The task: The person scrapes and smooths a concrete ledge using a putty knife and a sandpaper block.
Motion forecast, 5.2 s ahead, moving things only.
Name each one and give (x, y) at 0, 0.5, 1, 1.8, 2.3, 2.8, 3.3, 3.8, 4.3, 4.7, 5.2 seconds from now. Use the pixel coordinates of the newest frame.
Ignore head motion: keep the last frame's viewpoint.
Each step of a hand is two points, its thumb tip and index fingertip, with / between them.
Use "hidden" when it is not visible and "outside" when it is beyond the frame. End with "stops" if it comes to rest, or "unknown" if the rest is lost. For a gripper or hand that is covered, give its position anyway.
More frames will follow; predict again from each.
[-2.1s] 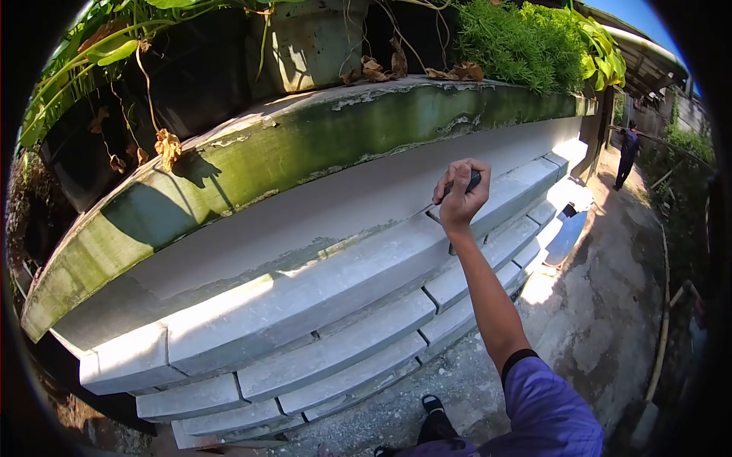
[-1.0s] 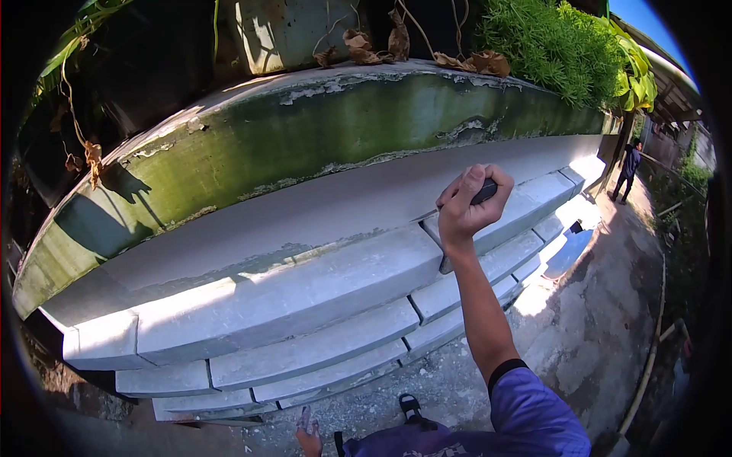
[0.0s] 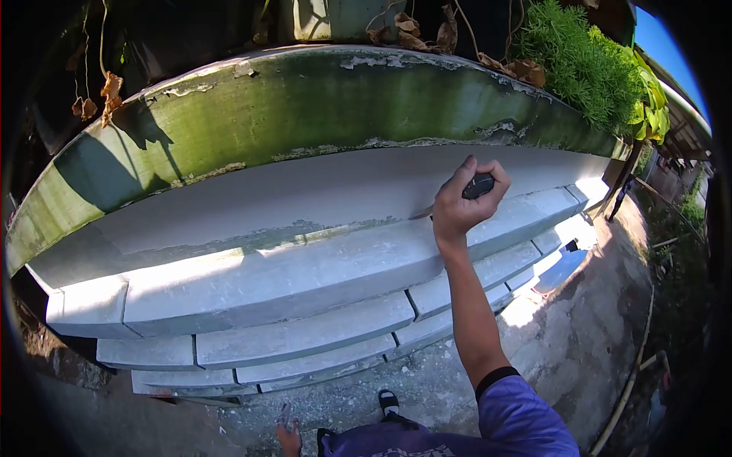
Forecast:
black-handled putty knife: (469, 190) (468, 197) (480, 201) (460, 197) (490, 196) (534, 214) (502, 208) (442, 272) (432, 293) (438, 285) (444, 426)
dusty sandpaper block: (286, 416) (287, 416) (288, 412) (285, 418) (282, 420) (290, 411) (305, 404) (322, 404) (335, 416) (345, 426) outside
left hand: (294, 424)/(287, 409) (295, 424)/(288, 408) (295, 420)/(291, 404) (294, 428)/(287, 420) (288, 422)/(283, 417) (294, 416)/(287, 410) (311, 409)/(306, 400) (332, 408)/(327, 401) (356, 407)/(349, 400) (352, 429)/(345, 421) outside
right hand: (469, 160)/(480, 166) (459, 166)/(476, 172) (528, 188)/(470, 206) (498, 175)/(449, 198) (531, 175)/(482, 198) (578, 209)/(519, 218) (536, 196)/(486, 216) (448, 360)/(433, 314) (428, 370)/(430, 334) (418, 351)/(426, 319) (425, 441)/(435, 438)

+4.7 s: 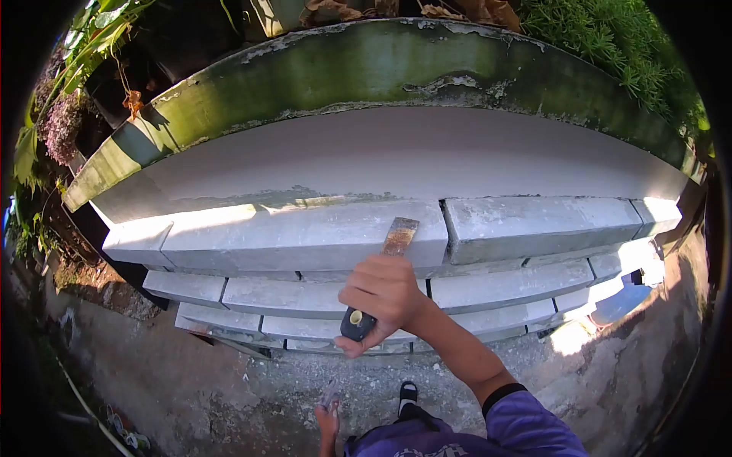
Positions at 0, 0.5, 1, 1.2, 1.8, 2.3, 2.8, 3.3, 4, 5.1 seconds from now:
black-handled putty knife: (383, 265) (394, 429) (451, 431) (475, 390) (514, 189) (533, 195) (535, 193) (514, 191) (510, 194) (409, 195)
dusty sandpaper block: (331, 396) (305, 444) (329, 425) (331, 424) (356, 408) (336, 414) (321, 430) (320, 429) (329, 422) (305, 441)
left hand: (335, 401)/(333, 391) (310, 443)/(308, 434) (333, 436)/(331, 425) (337, 430)/(334, 419) (365, 410)/(360, 397) (344, 421)/(339, 408) (327, 435)/(322, 421) (326, 435)/(321, 421) (335, 428)/(333, 414) (313, 448)/(306, 438)
right hand: (337, 324)/(358, 296) (371, 435)/(380, 436) (440, 431)/(450, 428) (466, 391)/(475, 384) (497, 192)/(531, 170) (513, 189)/(542, 166) (533, 185)/(560, 168) (505, 184)/(529, 162) (491, 196)/(526, 176) (397, 189)/(419, 163)

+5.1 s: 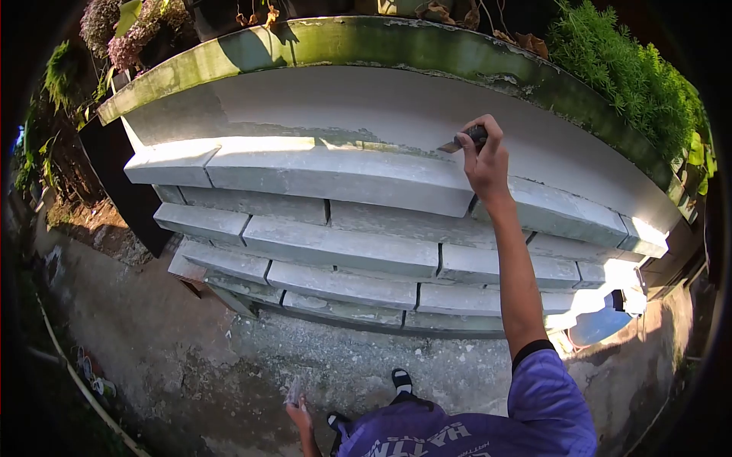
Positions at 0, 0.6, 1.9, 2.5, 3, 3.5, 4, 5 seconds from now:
black-handled putty knife: (465, 139) (494, 147) (563, 299) (556, 318) (545, 352) (542, 360) (547, 249) (482, 114)
dusty sandpaper block: (295, 391) (288, 399) (493, 168) (472, 177) (489, 180) (459, 310) (334, 378) (298, 408)
left hand: (302, 399)/(296, 388) (294, 408)/(287, 396) (517, 190)/(497, 165) (489, 201)/(473, 170) (514, 201)/(490, 173) (461, 331)/(470, 304) (346, 387)/(341, 371) (312, 417)/(308, 417)
right hand: (457, 136)/(476, 120) (488, 140)/(512, 129) (573, 304)/(583, 306) (566, 327)/(579, 327) (554, 361)/(572, 363) (552, 363)/(554, 362) (563, 248)/(564, 239) (473, 92)/(481, 105)

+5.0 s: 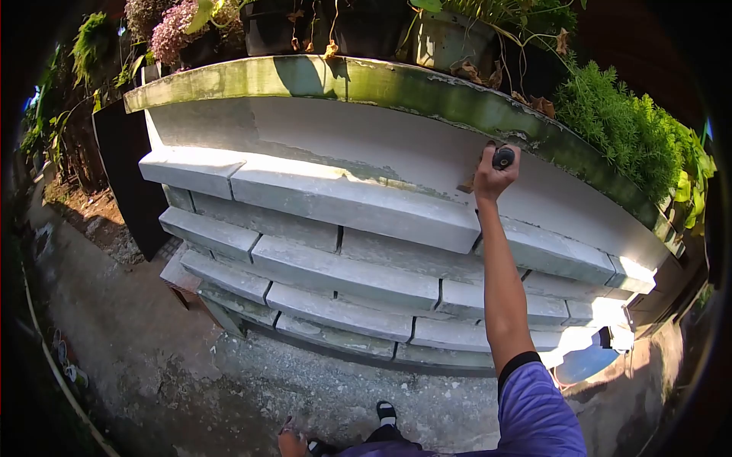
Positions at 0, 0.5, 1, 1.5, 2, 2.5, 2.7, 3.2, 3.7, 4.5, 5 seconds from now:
black-handled putty knife: (494, 163) (468, 240) (518, 262) (565, 285) (538, 199) (557, 199) (537, 197) (545, 195) (538, 192) (558, 203) (545, 199)
dusty sandpaper block: (288, 427) (305, 414) (323, 398) (343, 379) (315, 403) (315, 399) (316, 396) (310, 402) (313, 399) stops
left hand: (302, 437)/(297, 437) (285, 445)/(279, 448) unknown
right hand: (489, 144)/(494, 156) (458, 226)/(469, 221) unknown

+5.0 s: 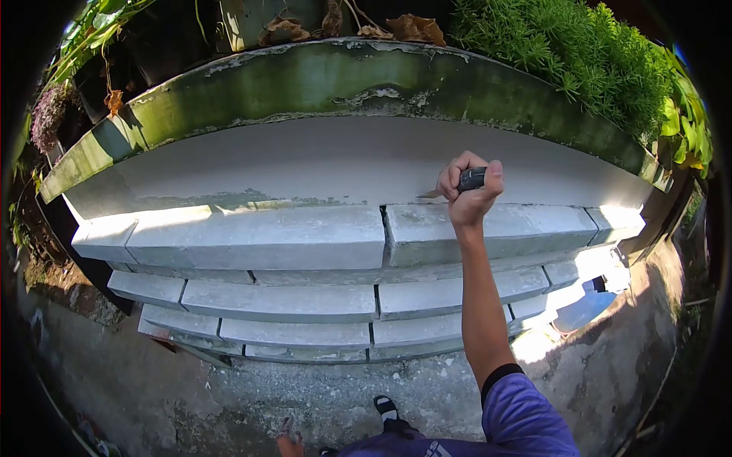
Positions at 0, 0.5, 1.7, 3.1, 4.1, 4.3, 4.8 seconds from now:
black-handled putty knife: (464, 182) (454, 187) (478, 192) (494, 196) (480, 194) (445, 190) (425, 190)
left hand: (299, 436)/(291, 427) (297, 438)/(291, 428) (301, 438)/(295, 432) (300, 438)/(295, 439) (299, 442)/(296, 442) (298, 443)/(295, 443) (294, 448)/(291, 447)
right hand: (505, 163)/(459, 184) (498, 170)/(454, 189) (514, 174)/(469, 192) (519, 176)/(472, 194) (518, 181)/(467, 195) (478, 176)/(438, 194) (460, 177)/(423, 196)

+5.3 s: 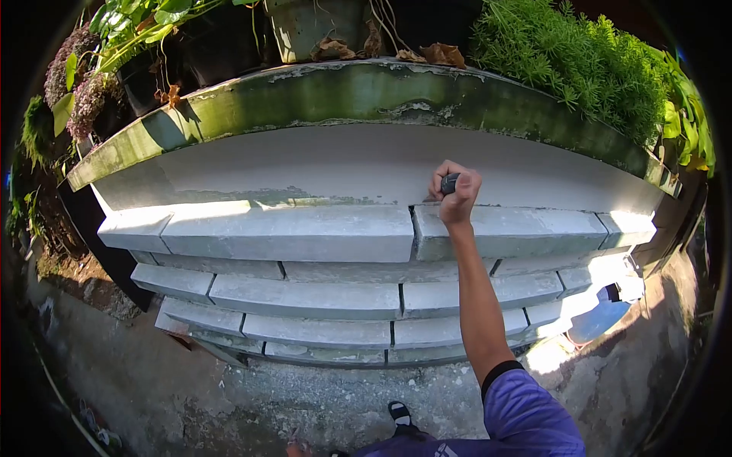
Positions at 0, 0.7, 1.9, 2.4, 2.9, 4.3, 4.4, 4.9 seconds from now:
black-handled putty knife: (447, 185) (469, 194) (505, 315) (473, 437) (507, 404) (493, 407) (489, 412) (493, 440)
dusty sandpaper block: (300, 437) (303, 437) hidden (294, 427) (487, 317) (270, 229) (285, 228) (504, 296)
left hand: (306, 445)/(302, 441) (311, 442)/(308, 440) outside/(282, 455) (301, 436)/(299, 420) (490, 343)/(505, 308) (299, 229)/(271, 219) (318, 231)/(285, 217) (514, 319)/(512, 282)
right hand: (467, 163)/(440, 187) (485, 176)/(452, 197) (513, 319)/(507, 318) (496, 434)/(484, 436) (525, 401)/(514, 405) (511, 401)/(501, 406) (507, 408)/(498, 411) (515, 441)/(505, 442)

